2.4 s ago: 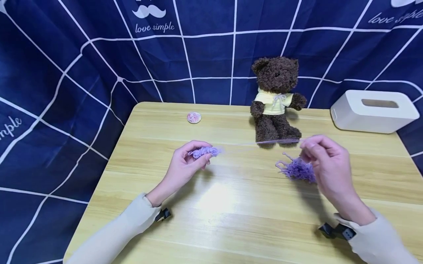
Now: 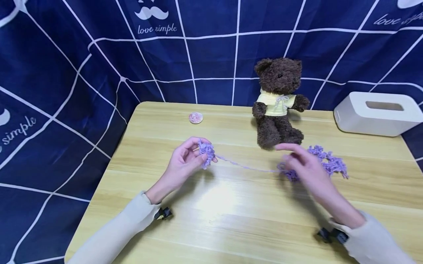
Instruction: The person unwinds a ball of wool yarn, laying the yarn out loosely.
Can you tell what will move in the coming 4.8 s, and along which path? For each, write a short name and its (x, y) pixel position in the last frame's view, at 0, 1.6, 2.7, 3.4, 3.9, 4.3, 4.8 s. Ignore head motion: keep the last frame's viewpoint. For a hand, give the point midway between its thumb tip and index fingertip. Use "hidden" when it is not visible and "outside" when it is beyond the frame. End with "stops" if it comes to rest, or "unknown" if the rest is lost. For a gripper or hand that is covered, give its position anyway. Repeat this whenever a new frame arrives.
purple wool yarn: (207, 153) (212, 162) (197, 146) (208, 151) (210, 155) (206, 152) (198, 148)
left hand: (215, 151) (212, 156) (198, 146) (209, 151) (212, 152) (209, 151) (201, 148)
right hand: (288, 151) (349, 148) unknown

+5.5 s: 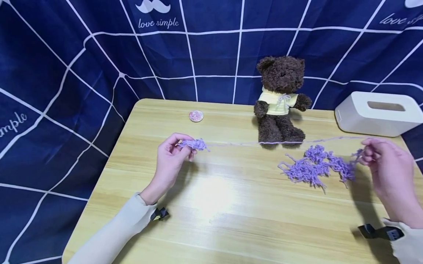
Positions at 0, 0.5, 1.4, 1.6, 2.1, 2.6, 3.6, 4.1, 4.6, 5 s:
purple wool yarn: (196, 144) (202, 148) (208, 150) (204, 146) (199, 150) (193, 147) (191, 139) (190, 138) (184, 133) (184, 134)
left hand: (197, 143) (205, 147) (208, 151) (205, 149) (202, 147) (197, 144) (192, 137) (194, 137) (186, 137) (191, 130)
right hand: (374, 142) (302, 147) (278, 149) (297, 151) (338, 147) (390, 142) outside (418, 141) unknown

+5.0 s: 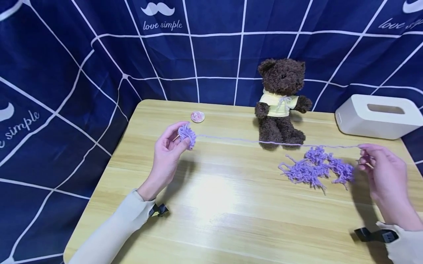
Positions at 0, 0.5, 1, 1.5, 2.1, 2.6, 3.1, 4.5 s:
purple wool yarn: (187, 136) (196, 142) (209, 149) (204, 150) (203, 149) (196, 143) (197, 147) (205, 144)
left hand: (194, 132) (202, 141) (217, 146) (213, 147) (208, 142) (204, 141) (201, 139) (208, 139)
right hand: (371, 147) (323, 151) (247, 154) (269, 154) (321, 146) (351, 141) (388, 136) (282, 147)

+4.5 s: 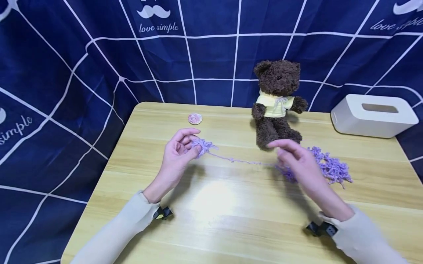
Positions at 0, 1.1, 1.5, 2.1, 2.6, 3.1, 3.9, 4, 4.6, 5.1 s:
purple wool yarn: (202, 146) (196, 146) (189, 147) (195, 152) (188, 145) (191, 149) (202, 149) (204, 150) (208, 147) (197, 146)
left hand: (206, 141) (202, 143) (197, 143) (199, 142) (194, 140) (193, 141) (202, 142) (204, 142) (207, 141) (202, 139)
right hand: (279, 148) (276, 166) (275, 171) (302, 162) (338, 152) (381, 146) (298, 152) (284, 153) (247, 164) (302, 154)

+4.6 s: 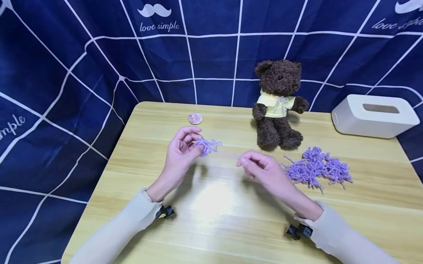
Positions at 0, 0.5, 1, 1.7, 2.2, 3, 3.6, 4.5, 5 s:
purple wool yarn: (208, 146) (198, 145) (198, 144) (195, 141) (183, 138) (201, 140) (204, 141) (206, 140) (199, 136)
left hand: (208, 139) (202, 138) (199, 139) (195, 136) (189, 135) (206, 136) (210, 138) (204, 134) (196, 133)
right hand: (247, 164) (303, 154) (338, 151) (397, 146) unknown

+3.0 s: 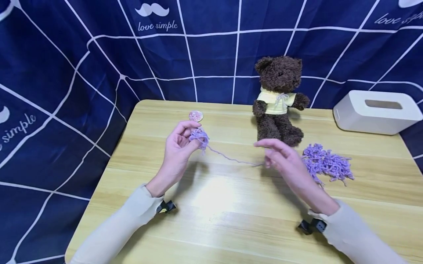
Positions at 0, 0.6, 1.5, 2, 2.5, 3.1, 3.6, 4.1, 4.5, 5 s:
purple wool yarn: (200, 137) (202, 138) (205, 138) (198, 133) (191, 131) (191, 133) (195, 134) (199, 135) stops
left hand: (205, 133) (209, 135) (203, 132) (195, 130) (191, 129) (192, 128) (197, 129) (202, 129) (200, 130) (196, 130)
right hand: (267, 149) (235, 159) (334, 143) (386, 145) outside (346, 148) (282, 144) (227, 151) (254, 153) (297, 151)

